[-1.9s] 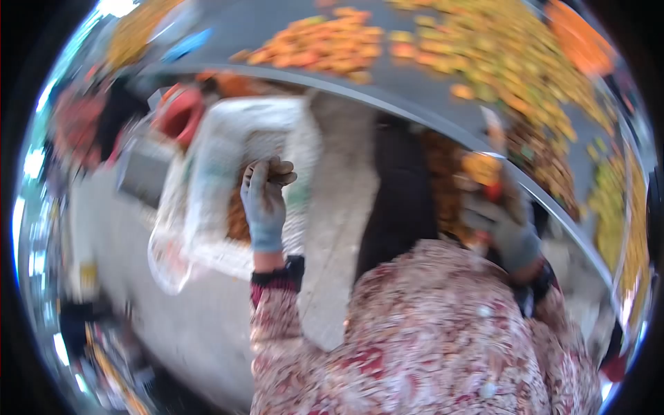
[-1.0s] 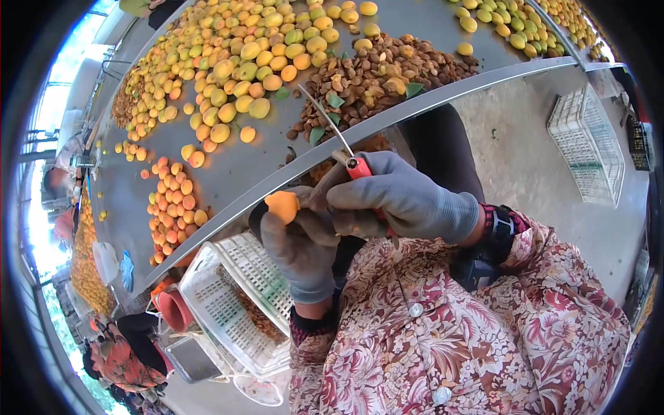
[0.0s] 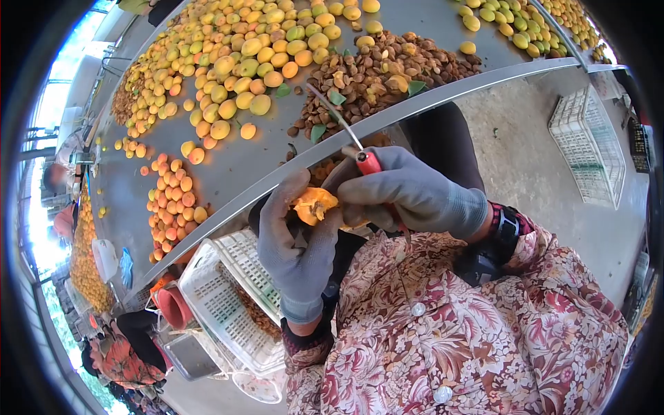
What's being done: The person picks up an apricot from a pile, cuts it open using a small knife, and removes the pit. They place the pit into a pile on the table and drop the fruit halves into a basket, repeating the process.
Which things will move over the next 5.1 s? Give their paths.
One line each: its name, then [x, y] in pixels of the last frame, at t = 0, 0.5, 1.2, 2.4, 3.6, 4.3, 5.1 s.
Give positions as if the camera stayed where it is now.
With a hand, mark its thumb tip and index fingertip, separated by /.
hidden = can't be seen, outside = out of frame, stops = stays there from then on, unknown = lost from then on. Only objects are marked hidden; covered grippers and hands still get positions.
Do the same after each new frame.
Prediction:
red-handled curved knife: [367, 162] [412, 136] [423, 128] [421, 117] [418, 113] [399, 142] [405, 66]
soft orange apricot flesh: [314, 204] [296, 256] hidden hidden [258, 165] [300, 130] [299, 162]
left hand: [329, 216]/[296, 181] [306, 291]/[304, 230] outside outside [238, 193]/[244, 137] [288, 160]/[285, 113] [290, 185]/[266, 131]
right hand: [347, 188]/[337, 196] [398, 147]/[376, 158] [412, 132]/[388, 139] [408, 121]/[386, 128] [404, 120]/[381, 127] [406, 213]/[309, 281] [385, 71]/[374, 71]

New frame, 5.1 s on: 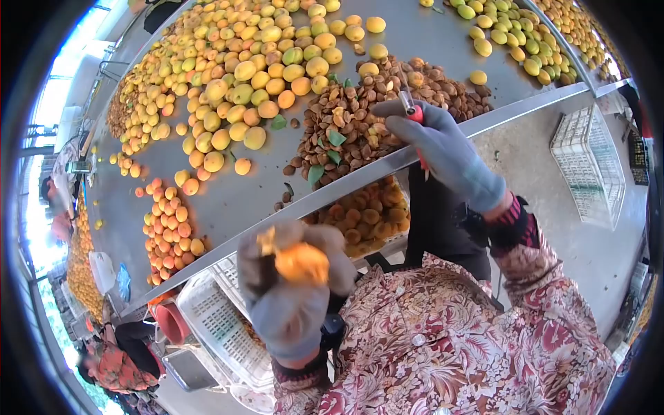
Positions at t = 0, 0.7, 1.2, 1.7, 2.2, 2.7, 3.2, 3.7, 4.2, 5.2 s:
red-handled curved knife: [414, 113] [459, 135] [457, 125] [457, 119] [391, 163] [366, 243] [360, 232] [358, 227] [351, 211] [360, 212]
small yellow-orange apricot: [243, 166] [243, 166] [243, 166] [250, 157] [301, 200] [287, 219] [286, 209] [295, 205] [310, 190] [336, 188]
left hand: [293, 283]/[263, 230] outside [214, 197]/[209, 180] [259, 164]/[245, 144] [308, 217]/[285, 176] [287, 241]/[266, 191] [289, 225]/[270, 186] [298, 216]/[286, 186] [299, 195]/[316, 164] [325, 193]/[350, 172]
right hand: [391, 120]/[378, 116] [460, 114]/[437, 108] [455, 122]/[428, 111] [445, 115]/[425, 118] [364, 180]/[347, 182] [359, 271]/[361, 249] [357, 255]/[361, 237] [360, 247]/[376, 229] [350, 228]/[367, 216] [354, 230]/[371, 227]

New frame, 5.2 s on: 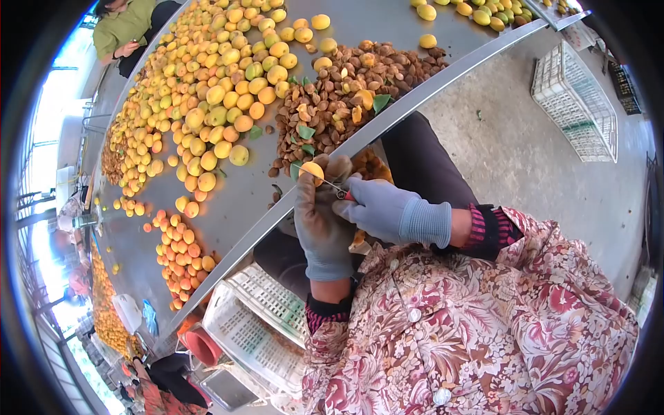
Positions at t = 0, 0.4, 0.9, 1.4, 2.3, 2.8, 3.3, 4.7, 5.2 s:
red-handled curved knife: [341, 191] [343, 196] [346, 189] [353, 187] [352, 143] [349, 155] [354, 146] [346, 170] [347, 173]
small yellow-orange apricot: [311, 172] [301, 176] [307, 166] [324, 167] [342, 179] [341, 193] [330, 184] [294, 202] [283, 205]
left hand: [301, 179]/[322, 155] [289, 182]/[311, 157] [295, 176]/[324, 161] [306, 172]/[334, 160] [311, 176]/[334, 182] [359, 190]/[330, 176] [300, 191]/[307, 162] [271, 200]/[314, 189] [261, 207]/[301, 192]
right hand: [337, 208]/[356, 203] [342, 213]/[360, 206] [349, 204]/[363, 191] [352, 202]/[367, 188] [339, 158]/[332, 171] [329, 169]/[326, 172] [340, 178]/[332, 193] [333, 180]/[331, 193] [326, 188]/[324, 184]

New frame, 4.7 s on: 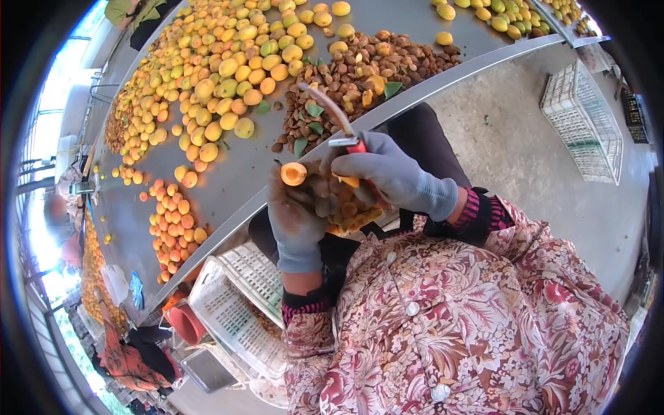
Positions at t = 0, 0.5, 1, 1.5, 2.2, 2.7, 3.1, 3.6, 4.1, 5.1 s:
red-handled curved knife: [353, 143] [352, 150] [342, 166] [387, 91] [392, 91] [395, 105] hidden hidden hidden [394, 92]
small yellow-orange apricot: [295, 173] [282, 176] [318, 175] [290, 268] [274, 331] hidden hidden hidden hidden hidden
left hand: [271, 170]/[317, 162] [260, 176]/[303, 164] [300, 165]/[332, 170] [311, 202]/[312, 189] [264, 328]/[265, 321] [242, 347]/[247, 340] [159, 402]/[151, 375] [213, 386]/[212, 387] outside outside
right hand: [338, 152]/[334, 166] [330, 162]/[327, 159] [331, 182]/[326, 169] [374, 103]/[365, 92] [393, 101]/[375, 90] [397, 94]/[381, 85] [395, 115]/[377, 95] [386, 104]/[376, 114] [387, 87]/[373, 95] [377, 102]/[376, 102]

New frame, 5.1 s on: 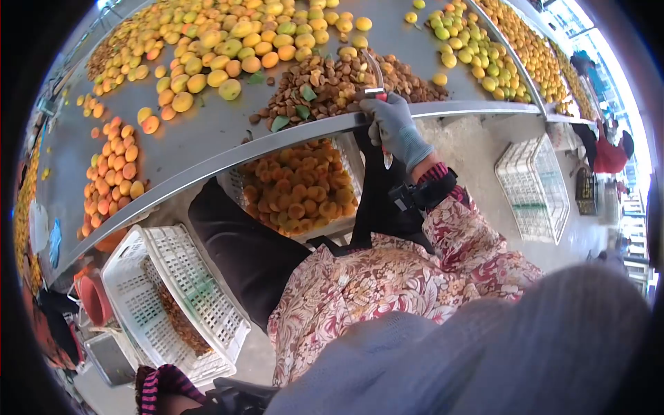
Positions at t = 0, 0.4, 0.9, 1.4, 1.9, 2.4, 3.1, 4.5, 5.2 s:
red-handled curved knife: [379, 95] [379, 92] [383, 91] [378, 92] [381, 112] [438, 90] [478, 76] [374, 157] [360, 161]
red-blushed apricot: [150, 124] [150, 124] [152, 125] [204, 108] [324, 128] [324, 125] [372, 152] [315, 122] [329, 132]
left hand: [402, 394]/[400, 325] [397, 185]/[382, 138] [158, 127]/[143, 109] [214, 117]/[197, 86] [352, 138]/[334, 90] [345, 140]/[327, 91] [387, 163]/[380, 129] [330, 135]/[316, 94] [328, 129]/[334, 111]
right hand: [362, 99]/[360, 100] [363, 95]/[361, 98] [368, 91]/[357, 91] [357, 94]/[350, 93] [364, 127]/[343, 128] [428, 87]/[399, 88] [479, 57]/[443, 42] [375, 174]/[375, 182] [362, 177]/[371, 173]

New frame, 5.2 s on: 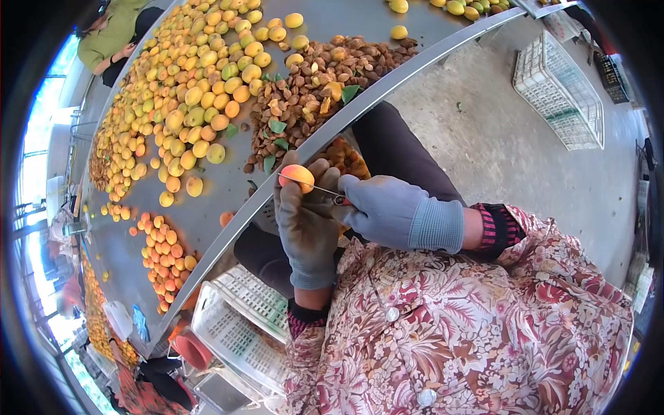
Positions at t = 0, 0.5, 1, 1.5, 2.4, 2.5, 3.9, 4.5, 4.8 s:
red-handled curved knife: [334, 195] [334, 188] [337, 193] [322, 155] [344, 161] [343, 160] [297, 172] [340, 130] [337, 130]
red-blushed apricot: [297, 179] [301, 173] [273, 177] [306, 182] [304, 170] [303, 170] [294, 197] hidden hidden
left hand: [287, 190]/[290, 159] [278, 182]/[314, 156] [254, 181]/[301, 162] [324, 185]/[295, 166] [264, 186]/[296, 156] [261, 190]/[290, 158] [279, 196]/[285, 174] [238, 215]/[228, 205] [226, 217]/[225, 212]
right hand: [339, 214]/[352, 198] [338, 201]/[353, 187] [349, 200]/[360, 188] [309, 166]/[297, 165] [322, 132]/[304, 163] [322, 131]/[311, 162] [280, 187]/[295, 174] [319, 139]/[322, 142] [321, 136]/[318, 146]

